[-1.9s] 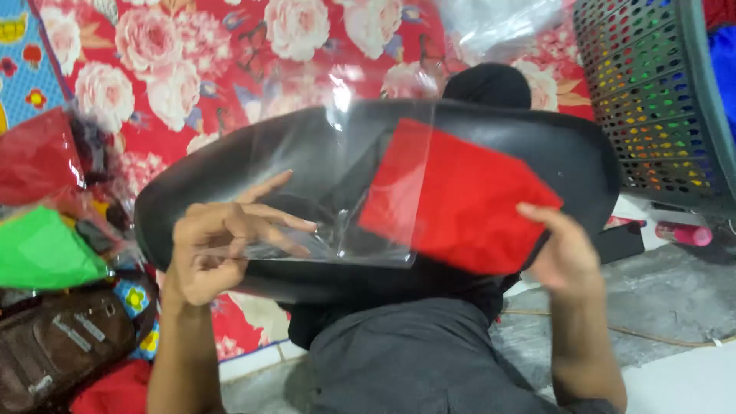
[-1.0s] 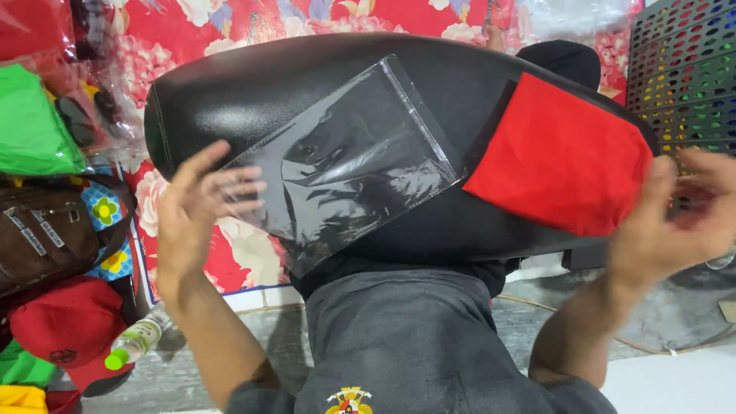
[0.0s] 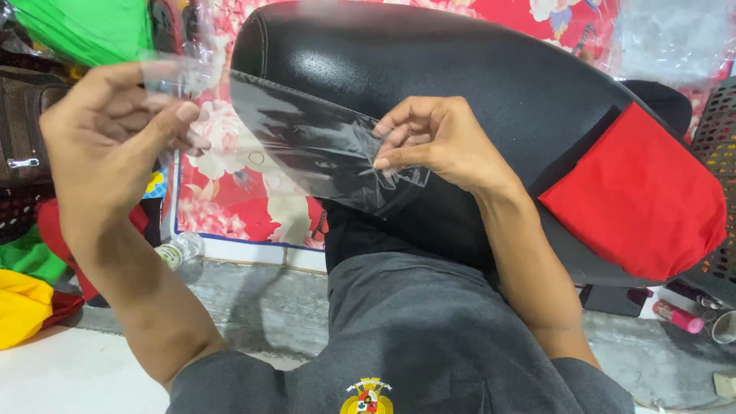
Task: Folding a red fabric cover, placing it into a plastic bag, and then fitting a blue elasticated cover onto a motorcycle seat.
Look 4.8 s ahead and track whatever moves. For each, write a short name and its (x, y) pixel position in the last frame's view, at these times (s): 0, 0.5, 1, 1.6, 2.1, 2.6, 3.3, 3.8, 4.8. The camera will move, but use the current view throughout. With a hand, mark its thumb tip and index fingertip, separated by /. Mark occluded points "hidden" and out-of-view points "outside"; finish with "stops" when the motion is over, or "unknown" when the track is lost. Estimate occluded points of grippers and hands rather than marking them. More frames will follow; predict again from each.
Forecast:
clear plastic bag: (299, 136) (303, 126) (311, 110) (306, 137) (327, 136) (332, 134) (337, 142) (356, 149) (360, 151)
left hand: (197, 108)/(173, 71) (223, 48)/(184, 25) (382, 174)/(365, 156) (360, 164)/(348, 172) (349, 150)/(336, 163) (379, 160)/(359, 171) (372, 151)/(354, 163) (270, 111)/(223, 104) (269, 109)/(250, 114)
right hand: (376, 163)/(378, 138) (370, 166)/(380, 144) (374, 146)/(387, 131) (393, 152)/(400, 127) (394, 153)/(401, 128) (381, 158)/(396, 136) (405, 188)/(402, 130) (433, 149)/(426, 129) (432, 148)/(442, 138)

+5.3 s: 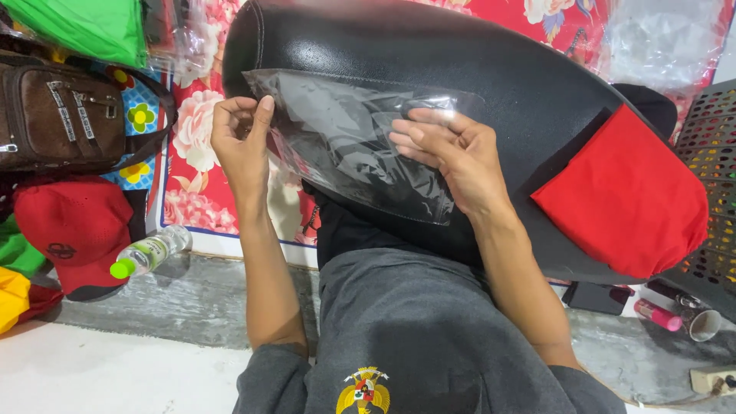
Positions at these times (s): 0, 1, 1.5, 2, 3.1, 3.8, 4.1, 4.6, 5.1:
clear plastic bag: (359, 144) (353, 146) (353, 143) (357, 144) (381, 120) (492, 139) (472, 133) (468, 126) (475, 114)
left hand: (267, 98)/(251, 105) (267, 97)/(251, 104) (267, 98)/(251, 103) (268, 97)/(253, 102) (276, 81)/(240, 60) (371, 82)/(359, 89) (359, 64)/(367, 73) (368, 51)/(382, 48) (479, 267)/(535, 184)
right hand: (413, 133)/(411, 114) (422, 151)/(436, 129) (456, 186)/(469, 162) (357, 255)/(333, 263) (480, 139)/(492, 129) (506, 248)/(503, 234) (492, 234)/(481, 213) (484, 221)/(476, 192) (481, 225)/(464, 203)

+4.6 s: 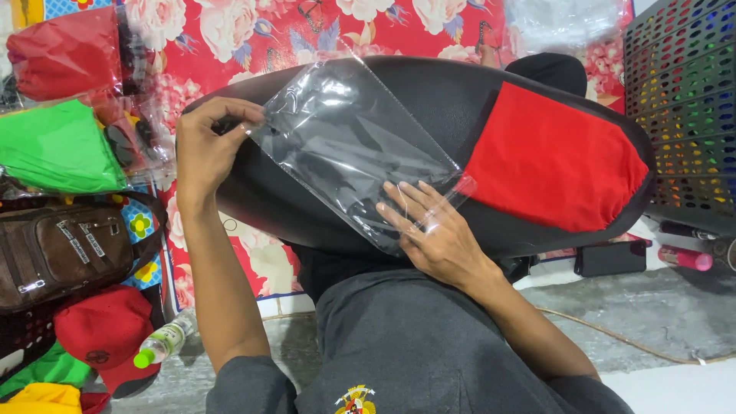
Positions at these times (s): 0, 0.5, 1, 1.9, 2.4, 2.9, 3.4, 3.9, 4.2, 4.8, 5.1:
red fabric cover: (552, 159) (552, 159) (552, 159) (552, 159) (541, 162) (562, 173) (617, 180) (535, 213) (542, 203) (473, 211) (455, 214)
clear plastic bag: (354, 152) (349, 142) (359, 140) (371, 144) (364, 144) (362, 146) (348, 140) (320, 149) (347, 199) (317, 169) (303, 165)
left hand: (258, 121)/(262, 117) (403, 269)/(405, 185) (468, 258)/(453, 202) (431, 205)/(444, 198) (423, 209)/(439, 202) (436, 216)/(443, 199) (438, 190)/(442, 191) (413, 205)/(420, 199) (410, 200)/(397, 161) (370, 150)/(382, 132) (370, 121)/(363, 112)
right hand: (399, 226)/(375, 205) (391, 231)/(375, 216) (428, 234)/(410, 206) (630, 175)/(659, 150) (595, 186)/(614, 161) (614, 206)/(629, 183) (679, 240)/(697, 189) (613, 250)/(597, 201) (622, 242)/(616, 191) (548, 232)/(528, 180) (529, 230)/(512, 189)

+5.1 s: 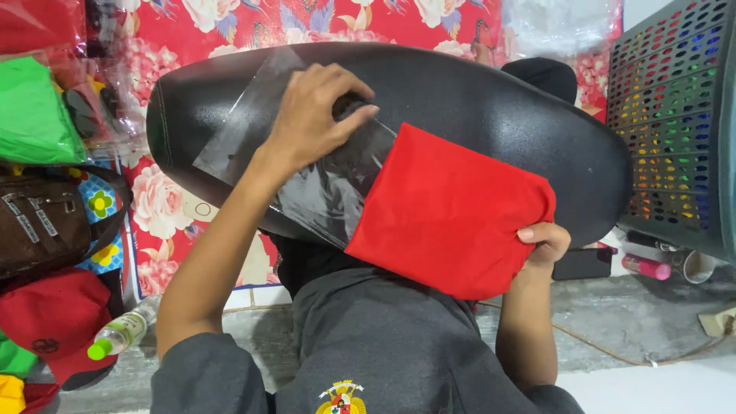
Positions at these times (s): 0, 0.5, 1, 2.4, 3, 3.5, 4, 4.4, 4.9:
red fabric cover: (451, 212) (445, 212) (435, 211) (436, 209) (571, 184) (525, 210) (489, 226) (513, 225) (521, 222)
clear plastic bag: (297, 149) (302, 164) (310, 144) (310, 144) (330, 154) (322, 144) (319, 146) (325, 151) (326, 152)
left hand: (374, 109)/(367, 98) (316, 106)/(290, 65) (359, 178)/(392, 182) (369, 173)/(382, 161) (416, 226)/(399, 207) (374, 208)/(384, 199) (382, 211)/(388, 194) (371, 234)/(397, 197) (374, 239)/(386, 221)
right hand: (523, 232)/(510, 191) (516, 229)/(507, 202) (504, 236)/(495, 182) (501, 198)/(499, 183) (634, 225)/(637, 211) (583, 235)/(590, 226) (561, 222)/(566, 216) (577, 231)/(584, 225) (585, 227)/(584, 225)

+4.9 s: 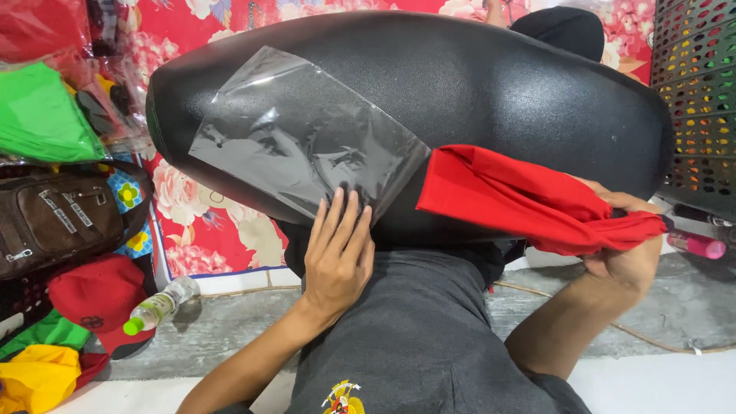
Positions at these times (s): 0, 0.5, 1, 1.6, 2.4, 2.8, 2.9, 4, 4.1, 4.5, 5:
red fabric cover: (529, 201) (495, 215) (452, 215) (444, 195) (414, 187) (403, 194) (402, 189) (385, 196) (384, 193) (384, 200) (380, 199)
clear plastic bag: (305, 138) (294, 138) (294, 136) (287, 132) (261, 141) (254, 142) (256, 139) (243, 134) (242, 132) (247, 158) (239, 162)
left hand: (360, 227)/(370, 208) (341, 209)/(335, 210) (341, 197)/(333, 202) (340, 193)/(332, 203) (332, 192)/(324, 200) (332, 187)/(327, 154) (330, 187)/(330, 154) (317, 184)/(309, 141) (322, 176)/(317, 138) (319, 153)/(321, 122) (321, 157)/(318, 139)
right hand: (605, 206)/(604, 203) (555, 206)/(554, 201) (502, 214)/(499, 203) (499, 194)/(494, 187) (445, 213)/(456, 196) (440, 211)/(442, 195) (440, 209)/(441, 190) (406, 221)/(415, 189) (406, 224)/(416, 188) (419, 183)/(421, 190) (420, 191)/(419, 174)

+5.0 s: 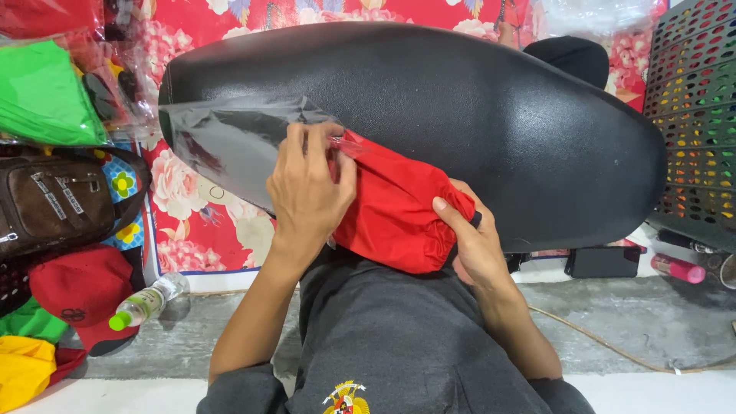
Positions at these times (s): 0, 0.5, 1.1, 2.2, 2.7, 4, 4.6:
red fabric cover: (391, 201) (389, 204) (397, 197) (374, 186) (419, 161) (418, 135) (418, 137)
clear plastic bag: (255, 153) (259, 155) (264, 149) (265, 130) (323, 115) (351, 99) (352, 98)
left hand: (338, 155)/(338, 137) (360, 145)/(350, 152) (354, 169)/(349, 125) (363, 183)/(361, 151) (427, 184)/(430, 142) (437, 164)/(445, 158) (385, 192)/(379, 190)
right hand: (432, 196)/(430, 180) (425, 198)/(423, 177) (447, 186)/(434, 177) (413, 194)/(421, 163) (472, 194)/(490, 154) (466, 162)/(474, 148) (464, 171)/(476, 145)

